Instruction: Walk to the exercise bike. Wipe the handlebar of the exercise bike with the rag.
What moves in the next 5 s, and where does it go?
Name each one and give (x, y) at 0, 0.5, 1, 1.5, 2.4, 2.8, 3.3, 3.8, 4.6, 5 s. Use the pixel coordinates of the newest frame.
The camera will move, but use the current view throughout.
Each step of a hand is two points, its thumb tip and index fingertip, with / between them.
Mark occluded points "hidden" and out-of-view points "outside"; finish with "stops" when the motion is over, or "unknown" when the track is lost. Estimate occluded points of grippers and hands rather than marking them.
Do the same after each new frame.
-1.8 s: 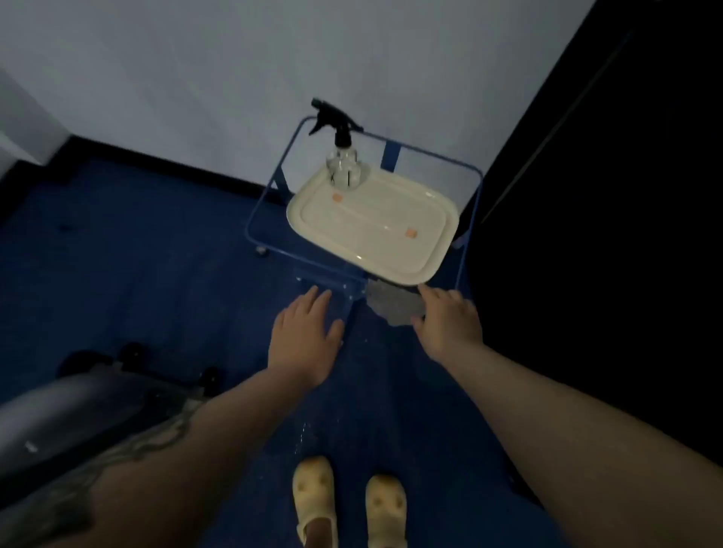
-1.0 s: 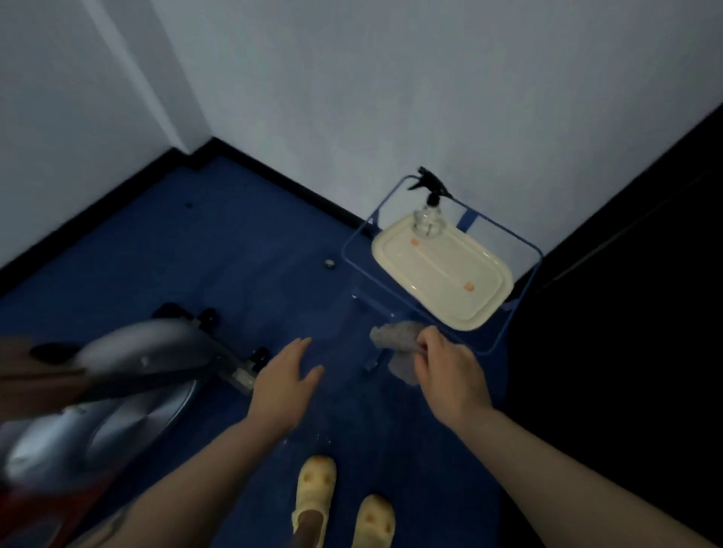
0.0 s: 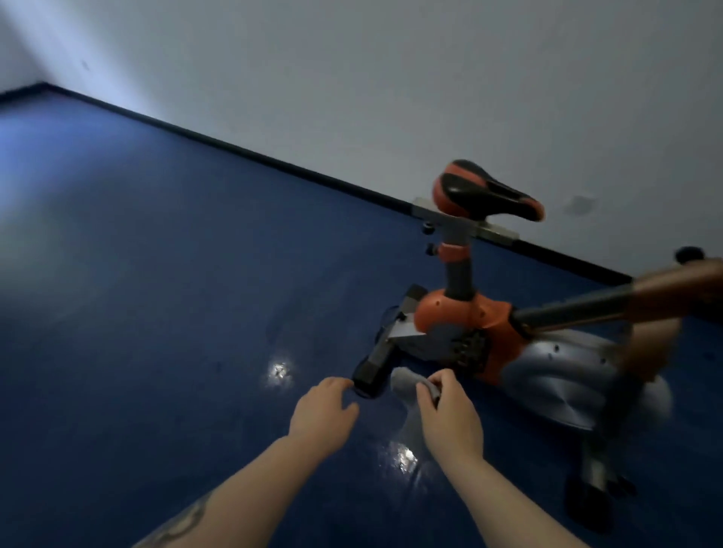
gray rag: (409, 392) (328, 302) (334, 210) (357, 159) (475, 137) (528, 134) (577, 155) (698, 152) outside outside
left hand: (354, 397)/(350, 374) (286, 312)/(287, 302) (300, 218)/(300, 214) (335, 161)/(339, 160) (467, 133)/(474, 135) (521, 130)/(530, 134) (585, 150)/(598, 158) outside outside outside
right hand: (422, 381)/(426, 392) (333, 291)/(338, 299) (337, 207)/(342, 209) (363, 155)/(365, 157) (483, 137)/(481, 139) (538, 133)/(533, 134) (591, 155)/(582, 155) (722, 148)/(712, 151) outside outside

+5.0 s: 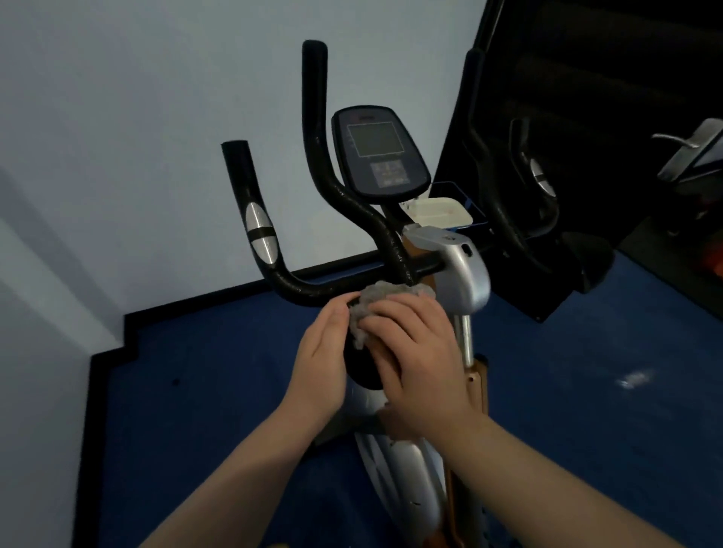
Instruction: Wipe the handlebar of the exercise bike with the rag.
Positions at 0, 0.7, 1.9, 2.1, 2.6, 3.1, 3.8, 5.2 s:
gray rag: (378, 301) (392, 313) (348, 316) (373, 355) (401, 266) (413, 295) (382, 250) (324, 169)
left hand: (341, 305)/(374, 293) (342, 304)/(371, 305) (336, 312)/(374, 310) (347, 301)/(372, 312) (386, 274)/(375, 304) (381, 277)/(380, 299) (382, 273)/(381, 291) (285, 142)/(284, 164)
right hand: (375, 333)/(367, 319) (395, 301)/(392, 290) (358, 329)/(355, 306) (379, 371)/(370, 344) (401, 273)/(399, 271) (417, 290)/(413, 295) (374, 237)/(387, 244) (309, 153)/(326, 155)

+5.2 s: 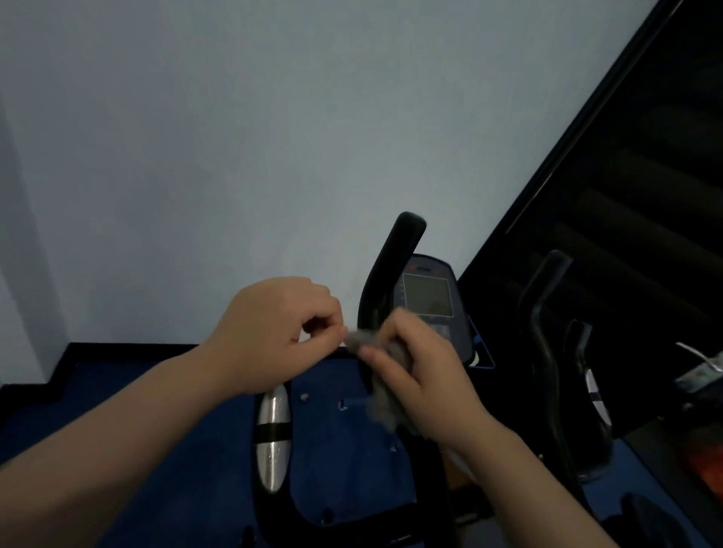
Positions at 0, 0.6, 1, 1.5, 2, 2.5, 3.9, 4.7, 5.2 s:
gray rag: (380, 367) (391, 248) (400, 249) (383, 239) (352, 280) (368, 356) (511, 521) (456, 493) (450, 452)
left hand: (344, 326)/(330, 342) (343, 302)/(321, 334) (342, 303)/(327, 335) (342, 308)/(317, 339) (339, 313)/(317, 340) (348, 317)/(336, 345) outside outside outside
right hand: (366, 340)/(386, 348) (385, 232)/(405, 250) (439, 206)/(436, 226) (380, 197)/(384, 210) (345, 280)/(351, 281) (344, 339)/(345, 335) (532, 504)/(525, 475) (469, 500)/(450, 476) (458, 458)/(441, 451)

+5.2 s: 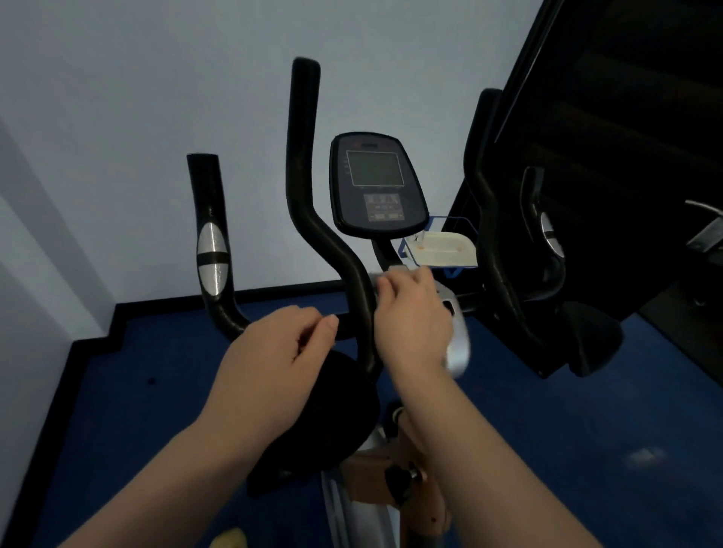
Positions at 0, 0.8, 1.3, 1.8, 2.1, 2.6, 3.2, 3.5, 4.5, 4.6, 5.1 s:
gray rag: (384, 278) (381, 341) (398, 338) (302, 320) (267, 322) (280, 328) (253, 315) (254, 310) (223, 266) (222, 268) (191, 166)
left hand: (331, 315)/(326, 351) (329, 316)/(333, 351) (310, 288)/(318, 304) (213, 181)/(243, 188) (205, 173)/(241, 180) (213, 168)/(239, 180) (208, 170)/(234, 187) (209, 168)/(235, 186) (184, 154)/(226, 153) (173, 163)/(218, 154) (134, 134)/(178, 129)
right hand: (388, 278)/(379, 281) (374, 341)/(374, 315) (394, 298)/(384, 278) (299, 317)/(301, 298) (274, 306)/(273, 299) (291, 305)/(297, 298) (264, 312)/(266, 310) (245, 300)/(249, 304) (202, 289)/(221, 272) (217, 281)/(222, 279) (183, 155)/(203, 139)

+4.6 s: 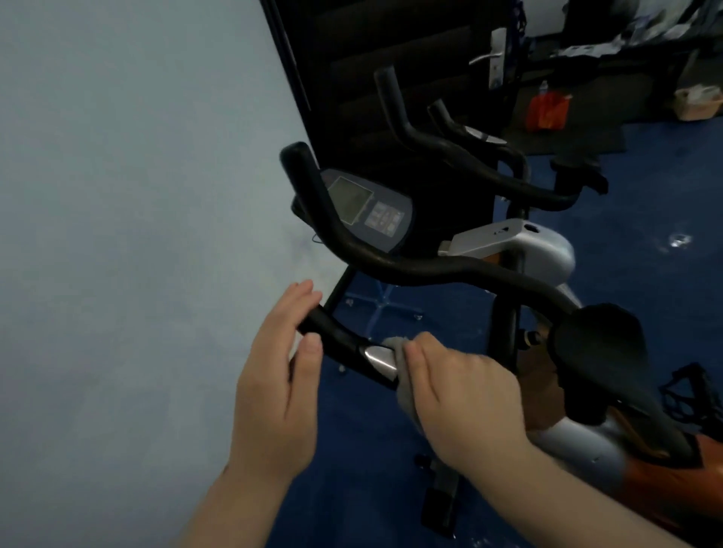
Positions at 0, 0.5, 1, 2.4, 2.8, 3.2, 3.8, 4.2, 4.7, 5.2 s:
gray rag: (401, 373) (311, 320) (295, 301) (484, 374) (500, 363) (502, 320) (473, 347) (430, 360) (382, 342) (323, 316)
left hand: (308, 332)/(317, 288) (262, 344)/(273, 302) (278, 337)/(293, 300) (402, 332)/(379, 358) (400, 333)/(379, 352) (402, 330)/(378, 358) (402, 330)/(380, 357) (392, 334)/(379, 341) (308, 297)/(336, 272) (285, 354)/(300, 298)
right hand: (408, 387)/(421, 378) (306, 316)/(283, 292) (309, 312)/(308, 285) (477, 381)/(541, 352) (489, 349)/(506, 336) (486, 326)/(517, 320) (462, 360)/(475, 334) (458, 347)/(437, 373) (389, 335)/(388, 354) (313, 333)/(325, 290)

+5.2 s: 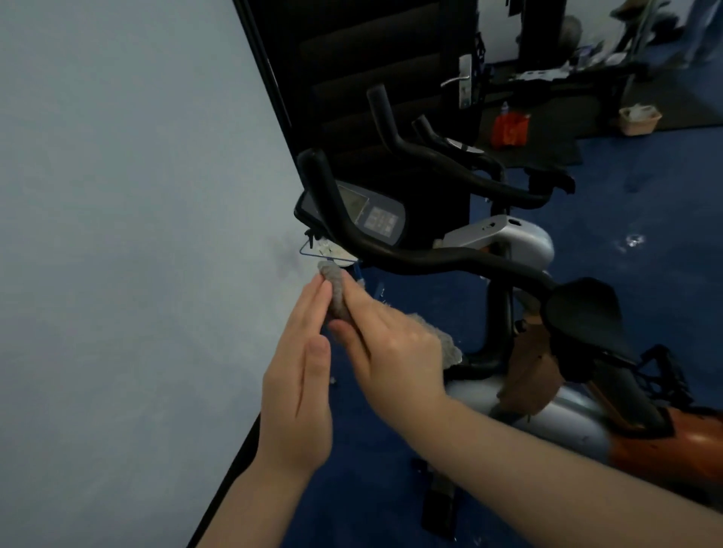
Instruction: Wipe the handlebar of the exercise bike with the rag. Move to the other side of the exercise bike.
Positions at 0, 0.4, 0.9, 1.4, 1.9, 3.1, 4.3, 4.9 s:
gray rag: (345, 296) (503, 435) outside outside outside outside outside (654, 180)
left hand: (318, 327)/(326, 278) (472, 482)/(484, 436) outside outside outside outside outside (672, 208)/(653, 217)
right hand: (338, 310)/(343, 274) (523, 456)/(519, 417) outside outside unknown

